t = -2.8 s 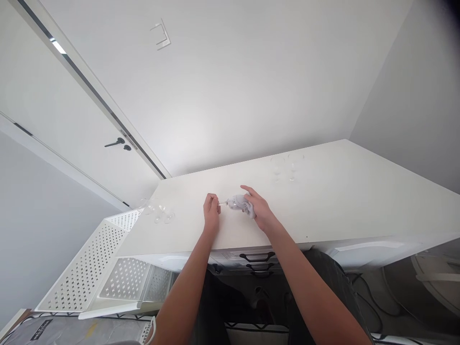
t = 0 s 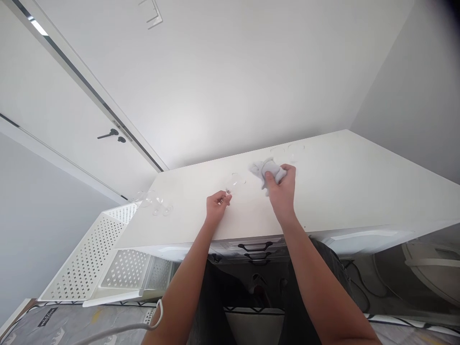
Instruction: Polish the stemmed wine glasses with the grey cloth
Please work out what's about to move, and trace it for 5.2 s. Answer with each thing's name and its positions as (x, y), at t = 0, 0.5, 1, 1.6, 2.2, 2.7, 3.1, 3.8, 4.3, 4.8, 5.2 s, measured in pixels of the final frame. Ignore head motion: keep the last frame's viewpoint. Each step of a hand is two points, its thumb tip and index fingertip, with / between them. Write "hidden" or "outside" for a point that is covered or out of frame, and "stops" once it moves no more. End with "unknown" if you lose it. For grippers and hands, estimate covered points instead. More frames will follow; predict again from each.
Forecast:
grey cloth: (268, 172) (234, 185) (240, 187) (234, 191) (236, 192) (224, 198) (236, 194) (232, 205) (240, 191) (242, 198) (247, 197)
stemmed wine glass: (234, 186) (228, 185) (233, 189) (234, 195) (231, 189) (214, 192) (227, 186) (221, 194) (219, 194) (223, 191) (226, 192)
left hand: (231, 195)/(230, 203) (225, 191)/(227, 202) (231, 198)/(229, 207) (238, 203)/(232, 212) (232, 199)/(231, 208) (234, 201)/(232, 196) (230, 199)/(229, 184) (218, 189)/(222, 184) (214, 187)/(216, 183) (223, 193)/(214, 182) (228, 199)/(220, 184)
right hand: (267, 174)/(275, 168) (241, 190)/(242, 178) (249, 181)/(241, 185) (234, 193)/(232, 186) (242, 185)/(235, 179) (225, 201)/(221, 188) (231, 193)/(230, 192) (223, 197)/(223, 207) (239, 190)/(239, 188) (245, 182)/(239, 185) (246, 182)/(242, 190)

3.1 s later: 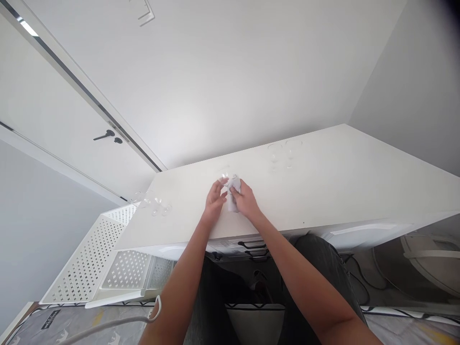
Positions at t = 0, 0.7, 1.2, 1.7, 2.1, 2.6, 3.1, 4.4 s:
grey cloth: (234, 193) (230, 203) (238, 189) (240, 196) (244, 195) (244, 196) hidden (246, 194)
stemmed wine glass: (224, 184) (218, 192) (216, 192) (220, 190) (224, 191) stops
left hand: (227, 198)/(226, 182) (215, 188)/(220, 182) (211, 186)/(213, 182) (220, 192)/(211, 181) (225, 197)/(218, 182) stops
right hand: (229, 192)/(227, 190) (220, 196)/(221, 205) (236, 188)/(236, 186) (242, 180)/(237, 183) (244, 180)/(240, 188) (245, 180)/(241, 191) unknown

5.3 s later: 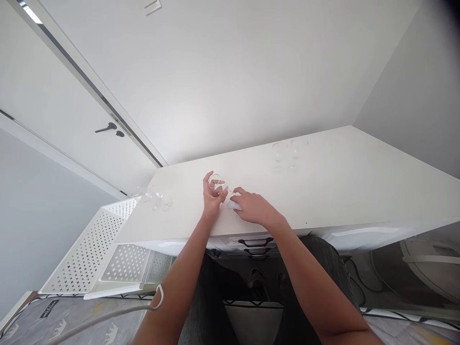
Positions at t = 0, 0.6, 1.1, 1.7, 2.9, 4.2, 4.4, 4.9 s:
grey cloth: (234, 202) (235, 206) (235, 206) (235, 206) (298, 186) (251, 198) (244, 196) (234, 202)
stemmed wine glass: (220, 187) (223, 186) (224, 186) (226, 185) (305, 164) stops
stemmed wine glass: (162, 199) (162, 199) (162, 199) (162, 199) (162, 199) (162, 196) (184, 187) (218, 188)
left hand: (228, 190)/(214, 173) (231, 191)/(220, 178) (231, 190)/(223, 178) (231, 189)/(224, 176) (224, 185)/(225, 179) (154, 198)/(165, 196) (179, 186)/(187, 184) (227, 189)/(216, 182)
right hand: (239, 207)/(234, 207) (236, 213)/(238, 213) (237, 213)/(234, 211) (237, 212)/(231, 205) (295, 188)/(298, 180) (244, 191)/(250, 196) (245, 189)/(245, 187) (236, 195)/(232, 185)

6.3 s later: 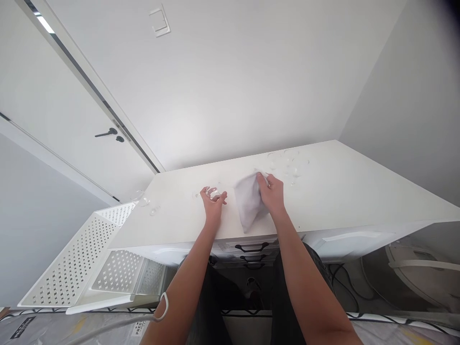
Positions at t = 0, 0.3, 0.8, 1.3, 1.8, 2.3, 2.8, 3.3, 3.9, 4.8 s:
grey cloth: (249, 199) (250, 192) (235, 189) (228, 190) (231, 191) (234, 193) (237, 195) (242, 194) (248, 188) (266, 175)
stemmed wine glass: (212, 194) (215, 192) (211, 194) (221, 189) (223, 192) (228, 193) (229, 195) (233, 195) (237, 191) (231, 186)
left hand: (224, 192)/(210, 187) (228, 194)/(213, 184) (213, 191)/(207, 184) (225, 192)/(224, 185) (230, 195)/(225, 186) (233, 196)/(229, 189) (234, 196)/(230, 192) (231, 193)/(232, 196) (233, 193)/(236, 191) (231, 193)/(233, 202)
right hand: (258, 174)/(267, 189) (263, 172)/(260, 182) (244, 180)/(245, 194) (227, 197)/(229, 187) (240, 188)/(235, 174) (240, 188)/(234, 183) (242, 186)/(237, 185) (244, 185)/(241, 187) (243, 192)/(248, 188) (272, 173)/(273, 168)

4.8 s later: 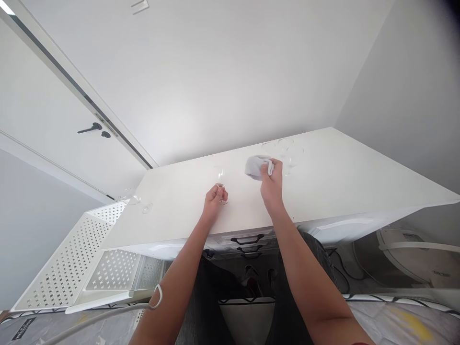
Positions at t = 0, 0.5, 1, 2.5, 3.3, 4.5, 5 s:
grey cloth: (258, 167) (234, 176) (231, 185) (222, 183) (213, 163) (210, 199) (207, 205)
stemmed wine glass: (221, 180) (221, 181) (225, 189) (223, 185) (216, 164) (211, 185) (200, 189)
left hand: (222, 187)/(225, 196) (223, 189)/(227, 196) (231, 198)/(231, 207) (227, 196)/(230, 199) (216, 171)/(218, 179) (194, 176)/(209, 174) (200, 181)/(205, 187)
right hand: (264, 164)/(266, 160) (240, 175)/(240, 165) (233, 182)/(229, 179) (216, 185)/(223, 173) (209, 163)/(213, 161) (209, 184)/(212, 185) (199, 197)/(203, 200)

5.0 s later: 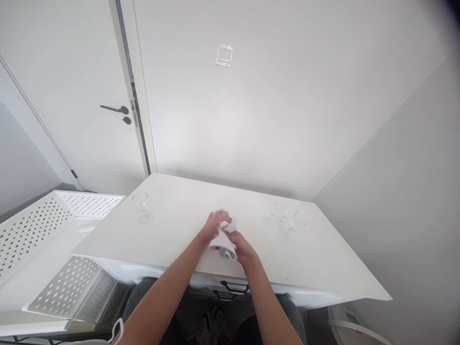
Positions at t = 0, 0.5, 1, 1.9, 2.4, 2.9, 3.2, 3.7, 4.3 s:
grey cloth: (224, 241) (227, 218) (232, 219) (236, 221) (228, 231) (220, 241) (236, 227) (220, 230) (253, 237)
stemmed wine glass: (222, 223) (215, 211) (218, 213) (219, 214) (217, 213) (212, 218) (215, 215) (219, 218) (256, 226)
right hand: (220, 232)/(220, 234) (234, 213)/(229, 213) (229, 219)/(230, 219) (234, 217)/(233, 218) unknown

